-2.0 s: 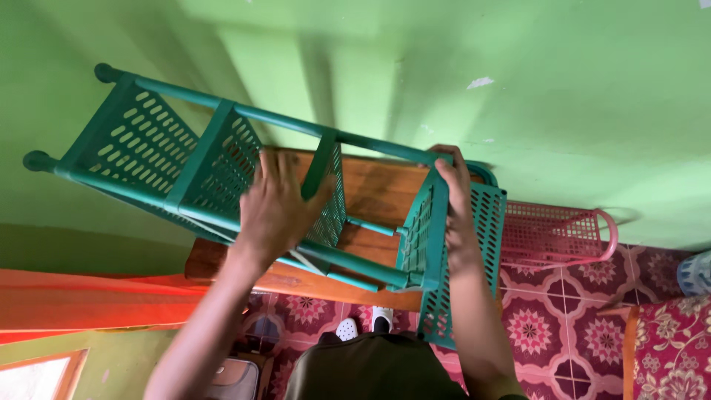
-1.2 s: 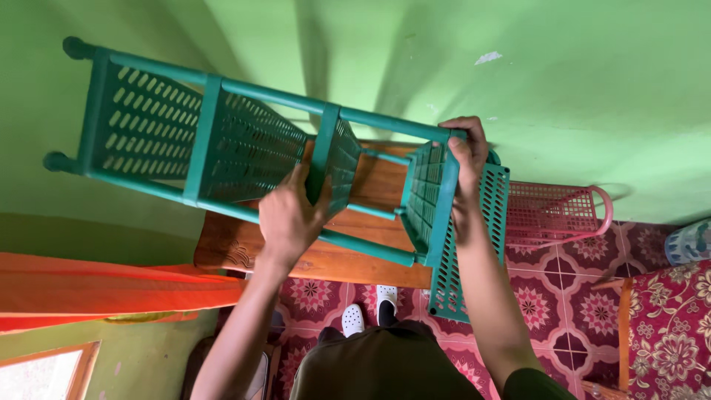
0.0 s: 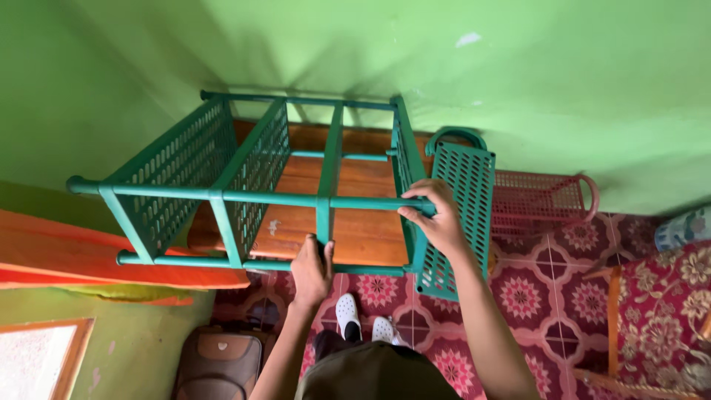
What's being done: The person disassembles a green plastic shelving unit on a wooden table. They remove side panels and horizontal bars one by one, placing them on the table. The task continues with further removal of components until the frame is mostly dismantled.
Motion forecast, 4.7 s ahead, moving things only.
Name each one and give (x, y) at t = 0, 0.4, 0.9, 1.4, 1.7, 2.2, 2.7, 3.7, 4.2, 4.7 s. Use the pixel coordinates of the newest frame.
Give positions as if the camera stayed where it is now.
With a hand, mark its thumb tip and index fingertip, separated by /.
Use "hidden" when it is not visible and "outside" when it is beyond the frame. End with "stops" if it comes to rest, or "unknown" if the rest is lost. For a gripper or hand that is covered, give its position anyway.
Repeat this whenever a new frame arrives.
green plastic shelving rack: (253, 178) (262, 193) (268, 185) (268, 185) (266, 176) (270, 180) (267, 177) (266, 174) (269, 182) (267, 186)
green perforated shelf panel: (409, 178) (404, 194) (399, 185) (397, 180) (396, 172) (401, 178) (398, 175) (404, 178) (413, 183) (414, 172)
short green plastic tube: (372, 203) (362, 256) (361, 269) (363, 273) (357, 266) (354, 270) (350, 267) (352, 265) (356, 272) (356, 272)
short green plastic tube: (369, 270) (362, 293) (359, 285) (369, 287) hidden hidden hidden hidden hidden (365, 279)
short green plastic tube: (364, 157) (366, 156) (364, 141) (364, 140) (364, 132) stops
left hand: (331, 242)/(320, 245) (326, 274)/(317, 275) (330, 275)/(322, 271) (364, 290)/(348, 281) (393, 274)/(376, 262) (398, 277)/(378, 265) (399, 276)/(378, 267) (399, 279)/(386, 259) (395, 262)/(386, 262) (428, 236)/(415, 216)
right hand: (399, 212)/(408, 198) (380, 268)/(390, 252) (378, 275)/(384, 256) (379, 277)/(378, 249) (388, 272)/(387, 250) (396, 270)/(393, 257) (398, 272)/(394, 255) (396, 276)/(397, 260) (401, 289)/(406, 275) (415, 296)/(417, 286)

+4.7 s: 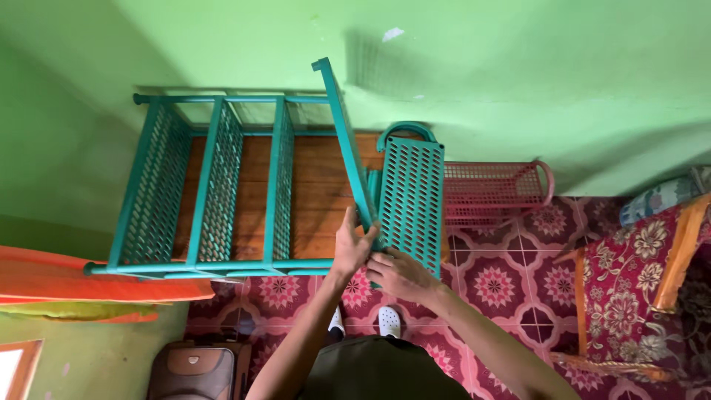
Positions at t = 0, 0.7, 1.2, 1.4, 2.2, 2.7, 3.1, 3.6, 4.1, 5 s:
green perforated shelf panel: (349, 161) (405, 196) (410, 218) (406, 218) (404, 214) (418, 203) stops
short green plastic tube: (306, 264) (306, 264) (306, 264) (306, 264) (306, 264) (306, 264) (306, 264) (321, 253) (322, 256) (338, 258)
left hand: (377, 225)/(364, 207) (417, 260)/(389, 242) (366, 273)/(363, 269) (367, 270)/(362, 265) (368, 270)/(363, 263) (373, 268)/(369, 278) (307, 270)/(289, 259) (288, 263)/(278, 249) (282, 263)/(273, 249) (308, 260)/(301, 250)
right hand: (371, 286)/(372, 276) (414, 229)/(413, 220) (434, 224)/(427, 220) (432, 220)/(431, 216) (429, 251)/(434, 237) (402, 239)/(407, 241) (334, 250)/(336, 243) (298, 261)/(299, 250) (293, 264)/(306, 262) (337, 240)/(341, 252)

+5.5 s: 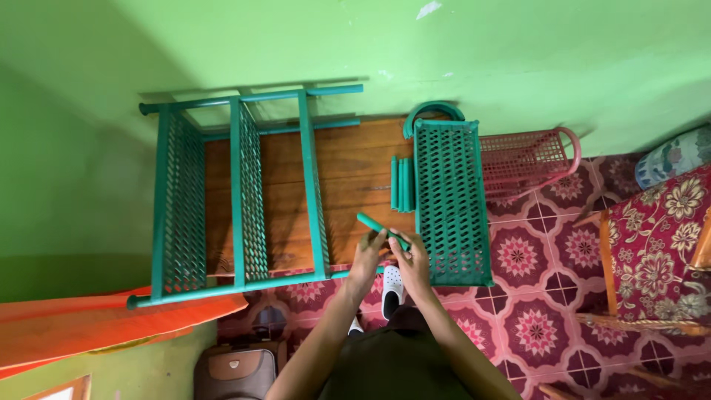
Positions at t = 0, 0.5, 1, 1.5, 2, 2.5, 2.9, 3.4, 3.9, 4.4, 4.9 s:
green plastic shelving rack: (248, 191) (248, 191) (248, 191) (248, 191) (248, 191) (248, 191) (248, 191) (246, 206) (254, 219) (258, 234) (249, 229)
short green plastic tube: (383, 231) (397, 205) (383, 180) (385, 176) (391, 186) stops
short green plastic tube: (355, 272) (355, 272) (355, 272) (355, 272) (355, 272) (355, 272) (355, 272) (355, 272) (369, 298) (383, 309) (390, 294)
short green plastic tube: (336, 90) (336, 90) (336, 90) (336, 90) (336, 90) (336, 90) (336, 90) (336, 90) (343, 116) (348, 127) (345, 125)
left hand: (382, 233)/(386, 230) (390, 211)/(376, 191) (384, 198)/(379, 191) (390, 192)/(377, 188) (382, 206)/(378, 200) (363, 238)/(357, 246) (335, 282)/(327, 281) (308, 279)/(315, 269) (317, 291)/(319, 293) (333, 312)/(326, 294) (343, 307)/(325, 288)
right hand: (391, 243)/(393, 233) (408, 198)/(409, 203) (396, 195)/(396, 191) (399, 195)/(398, 192) (399, 195)/(398, 195) (371, 229)/(371, 228) (355, 260)/(354, 255) (339, 290)/(336, 269) (331, 305)/(343, 283) (338, 305)/(348, 295) (340, 285)/(351, 280)

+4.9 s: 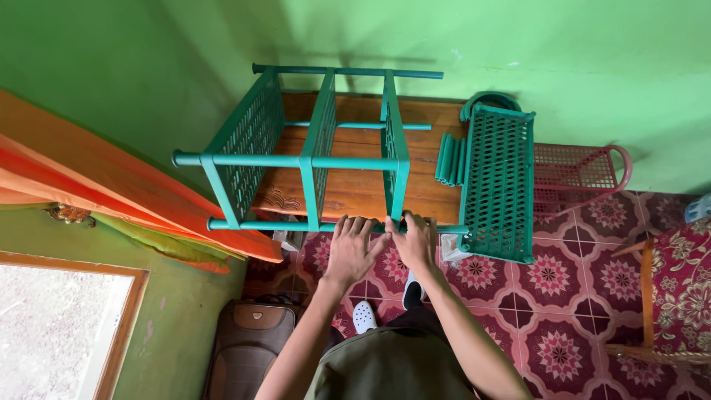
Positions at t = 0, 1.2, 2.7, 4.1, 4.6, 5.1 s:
green plastic shelving rack: (318, 150) (310, 58) (285, 13) (289, 18) stops
short green plastic tube: (435, 229) (463, 89) (441, 20) (449, 135) stops
short green plastic tube: (416, 127) (420, 79) (396, 133) stops
short green plastic tube: (418, 74) hidden hidden (399, 81) stops
left hand: (388, 236)/(372, 221) (415, 107)/(393, 94) (401, 33)/outside (448, 176)/(435, 149) (447, 173)/(433, 156) (441, 176)/(435, 160)
right hand: (386, 220)/(396, 220) (413, 115)/(428, 95) (402, 48)/(415, 42) (444, 162)/(452, 160) (443, 162)/(448, 163) (449, 160)/(455, 154)

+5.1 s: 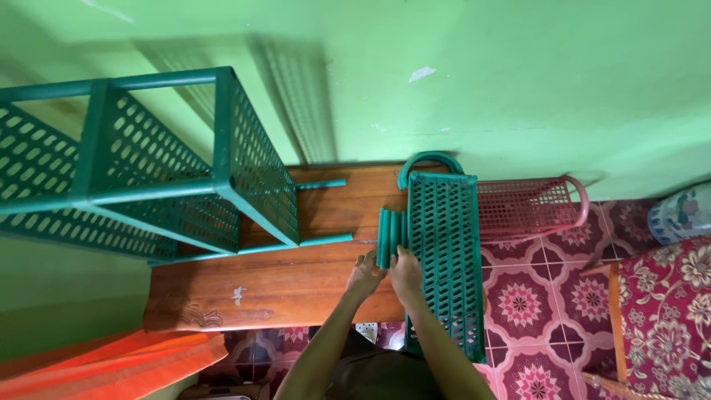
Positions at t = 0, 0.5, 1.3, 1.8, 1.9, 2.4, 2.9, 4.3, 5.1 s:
green plastic shelving rack: (150, 172) (150, 172) (150, 172) (169, 184) (163, 186) (163, 228) (185, 225) (182, 249) (188, 255)
short green plastic tube: (327, 239) (327, 239) (327, 239) (329, 266) (332, 274) (329, 336) (335, 338) (308, 332) (334, 332)
short green plastic tube: (321, 184) (321, 184) (321, 184) (326, 209) (327, 218) (317, 285) (324, 307) hidden hidden
left hand: (386, 271)/(378, 251) (333, 274)/(327, 279) (215, 230)/(215, 235) (211, 236)/(198, 230) (208, 243)/(208, 238) (187, 240)/(193, 254) (198, 225)/(179, 222) (299, 324)/(289, 289) (284, 341)/(272, 302)
right hand: (393, 253)/(398, 245) (356, 258)/(365, 262) (276, 236)/(288, 226) (290, 239)/(298, 225) (294, 244)/(299, 232) (284, 257)/(289, 251) (286, 236)/(296, 225) (301, 287)/(301, 283) (299, 340)/(305, 325)

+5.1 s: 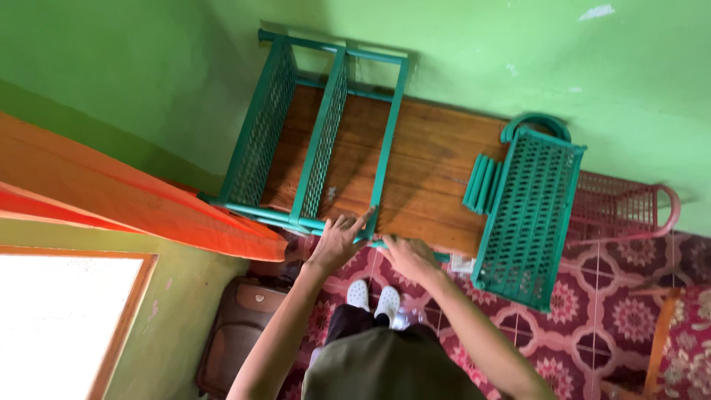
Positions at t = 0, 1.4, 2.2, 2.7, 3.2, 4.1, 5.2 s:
green plastic shelving rack: (322, 139) (351, 130) (351, 130) (351, 130) (336, 131) (329, 135) (332, 71)
short green plastic tube: (413, 251) (489, 191) (491, 183) (503, 180) stops
short green plastic tube: hidden (425, 235) (425, 235) (425, 235) (413, 242) (411, 249) (487, 120)
left hand: (368, 245)/(371, 207) (488, 218)/(479, 209) (483, 208)/(482, 202) (460, 197)/(447, 203) (393, 222)/(385, 206) (385, 228)/(377, 201) (409, 170)/(396, 150)
right hand: (378, 250)/(385, 240) (484, 201)/(492, 192) (478, 206)/(480, 201) (473, 202)/(477, 206) (389, 241)/(392, 233) (372, 244)/(385, 232) (423, 165)/(436, 136)

